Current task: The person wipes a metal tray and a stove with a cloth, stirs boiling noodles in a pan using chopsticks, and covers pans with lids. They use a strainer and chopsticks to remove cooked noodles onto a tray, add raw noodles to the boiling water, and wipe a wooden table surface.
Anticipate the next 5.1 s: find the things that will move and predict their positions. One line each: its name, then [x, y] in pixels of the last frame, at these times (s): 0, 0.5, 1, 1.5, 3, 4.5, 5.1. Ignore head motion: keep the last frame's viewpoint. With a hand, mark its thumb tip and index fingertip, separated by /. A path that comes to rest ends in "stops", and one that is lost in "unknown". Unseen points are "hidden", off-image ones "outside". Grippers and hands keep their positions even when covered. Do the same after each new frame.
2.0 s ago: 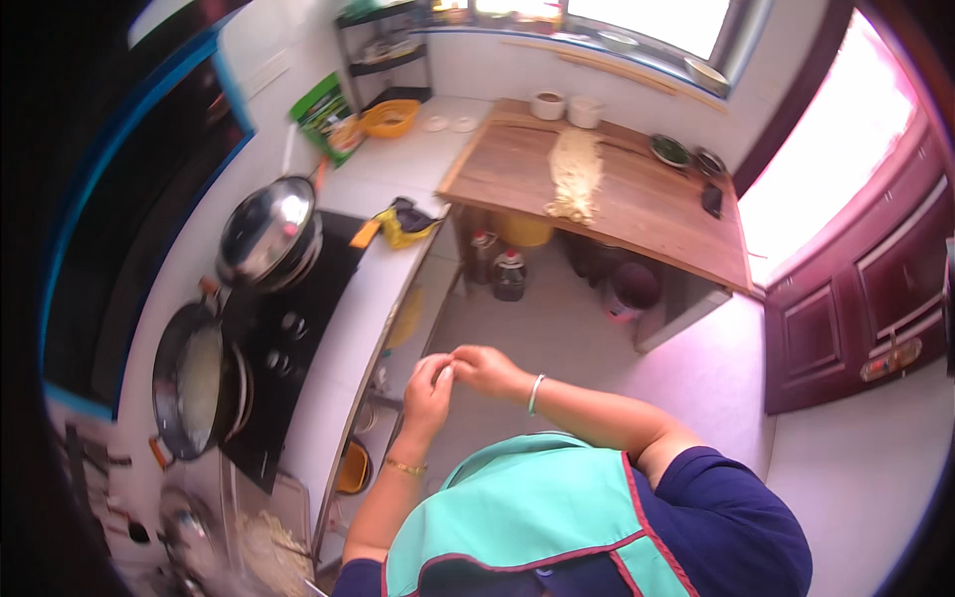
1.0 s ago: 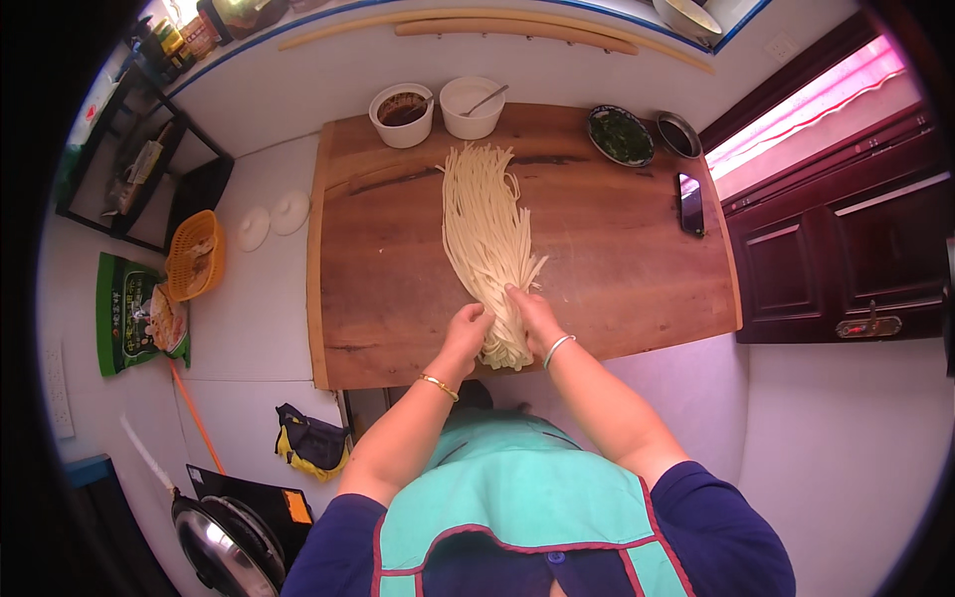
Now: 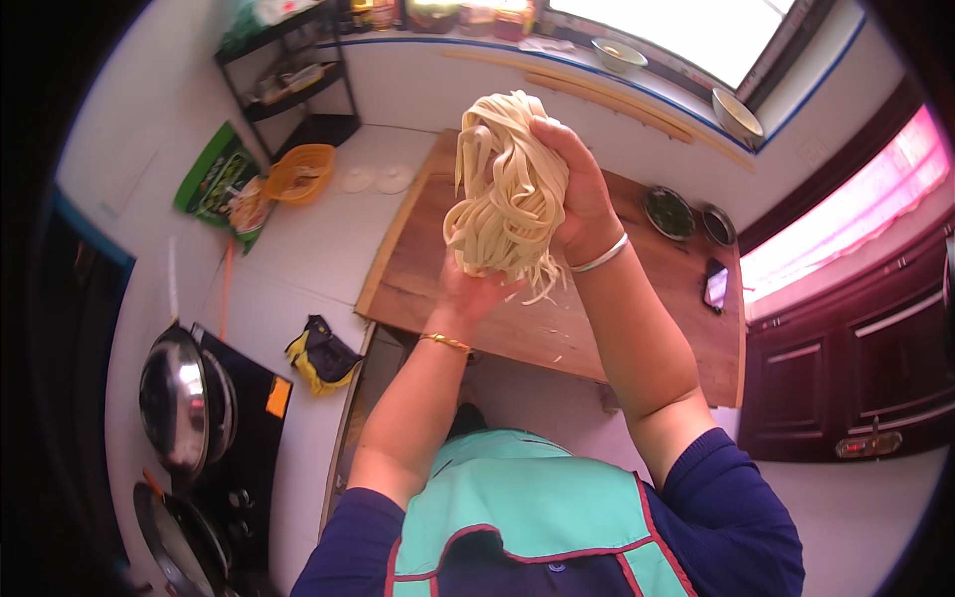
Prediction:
bundle of raw noodles: [506, 191] [92, 446] hidden [140, 561] [182, 538] stops
small noodle scraps: hidden hidden [311, 552] [311, 552] [311, 552] [523, 286] hidden
left hand: [465, 233]/[492, 227] [107, 411]/[113, 362] unknown

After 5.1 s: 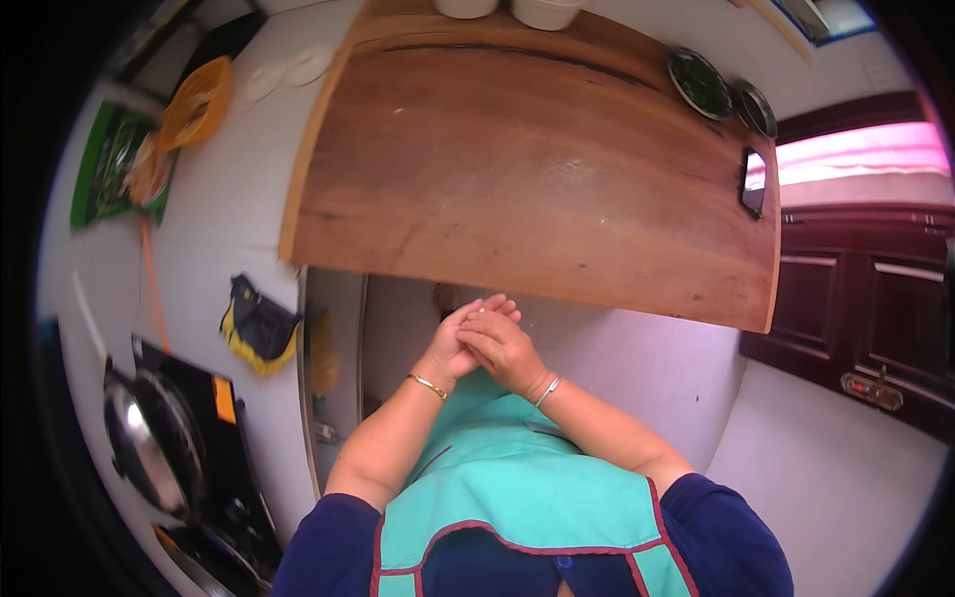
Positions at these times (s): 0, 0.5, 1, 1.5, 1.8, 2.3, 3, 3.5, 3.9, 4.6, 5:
left hand: [481, 303]/[503, 303] [219, 545]/[218, 540] outside/[205, 596] outside outside outside outside outside outside outside outside
right hand: [471, 352]/[464, 339] [259, 578]/[247, 583] outside outside outside outside [230, 590]/[228, 590] outside [206, 588]/[204, 578] [189, 587]/[192, 579] [178, 582]/[177, 572]

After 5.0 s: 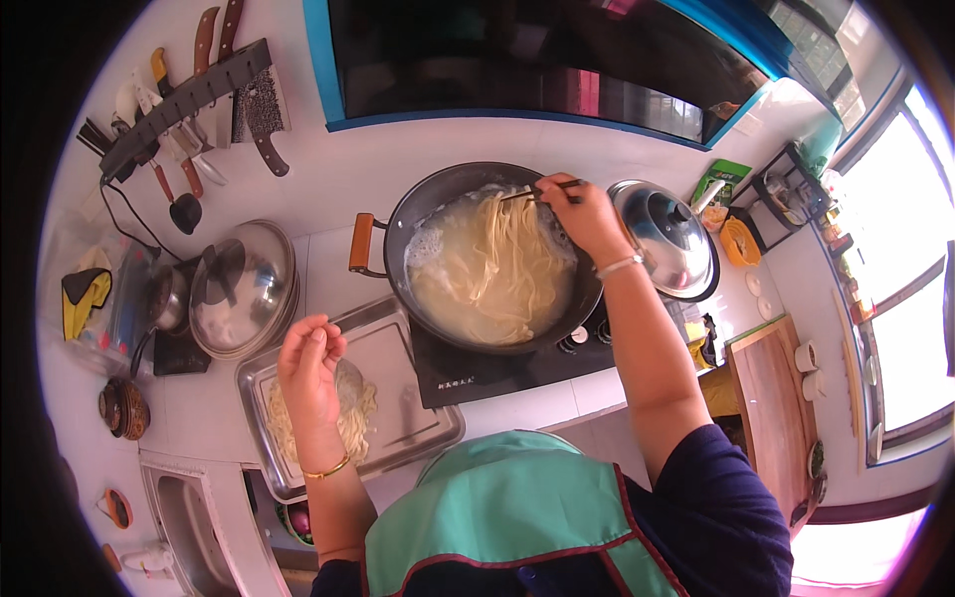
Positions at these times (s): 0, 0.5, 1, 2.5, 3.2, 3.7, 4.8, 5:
pair of dark chopsticks: [540, 191] [506, 263] [555, 255] hidden hidden hidden hidden hidden
yellow and dark grey cloth: [703, 343] [703, 343] [703, 343] [703, 343] [780, 420] [765, 486] [780, 445] [774, 407]
left hand: [316, 332]/[322, 319] [315, 334]/[320, 321] [321, 339]/[328, 326] [698, 371]/[696, 365] [775, 412]/[774, 412] [760, 483]/[759, 483] [770, 418]/[771, 418] [770, 405]/[770, 405]
right hand: [547, 192]/[547, 199] [519, 256]/[513, 263] [563, 258]/[560, 264] [712, 373]/[709, 369] [790, 423]/[787, 420] [762, 488]/[767, 502] [771, 442]/[784, 442] [773, 419]/[784, 413]

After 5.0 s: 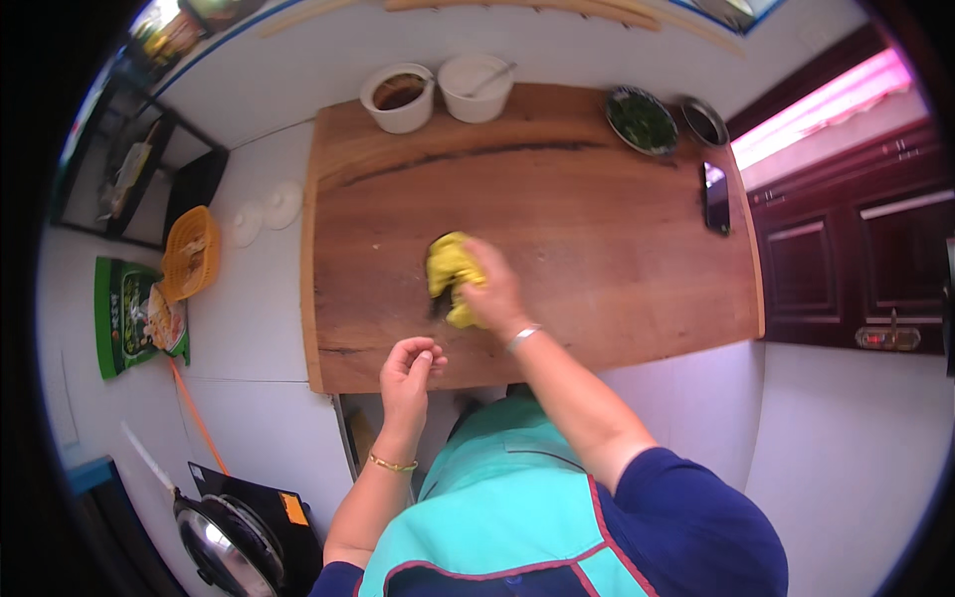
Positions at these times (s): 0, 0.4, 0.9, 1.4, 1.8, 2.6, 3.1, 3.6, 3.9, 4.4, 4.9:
yellow and dark grey cloth: [452, 276] [460, 172] [385, 335] [383, 296] [495, 247] [466, 339] [421, 337] [478, 237] [333, 387] [510, 437] [645, 380]
left hand: [426, 353]/[429, 344] [403, 370]/[402, 362] [377, 383]/[374, 377] [422, 417]/[420, 410] [451, 415]/[455, 409] [456, 374]/[479, 370] [433, 383]/[451, 377] [410, 391]/[428, 381] [377, 408]/[389, 395] [499, 412]/[513, 408] [593, 364]/[598, 357]
right hand: [479, 282]/[479, 244] [458, 201]/[456, 164] [391, 358]/[376, 369] [403, 282]/[389, 290] [513, 243]/[489, 234] [495, 372]/[479, 350] [456, 351]/[437, 343] [497, 264]/[486, 240] [372, 387]/[346, 384] [524, 445]/[514, 427] [640, 373]/[638, 365]

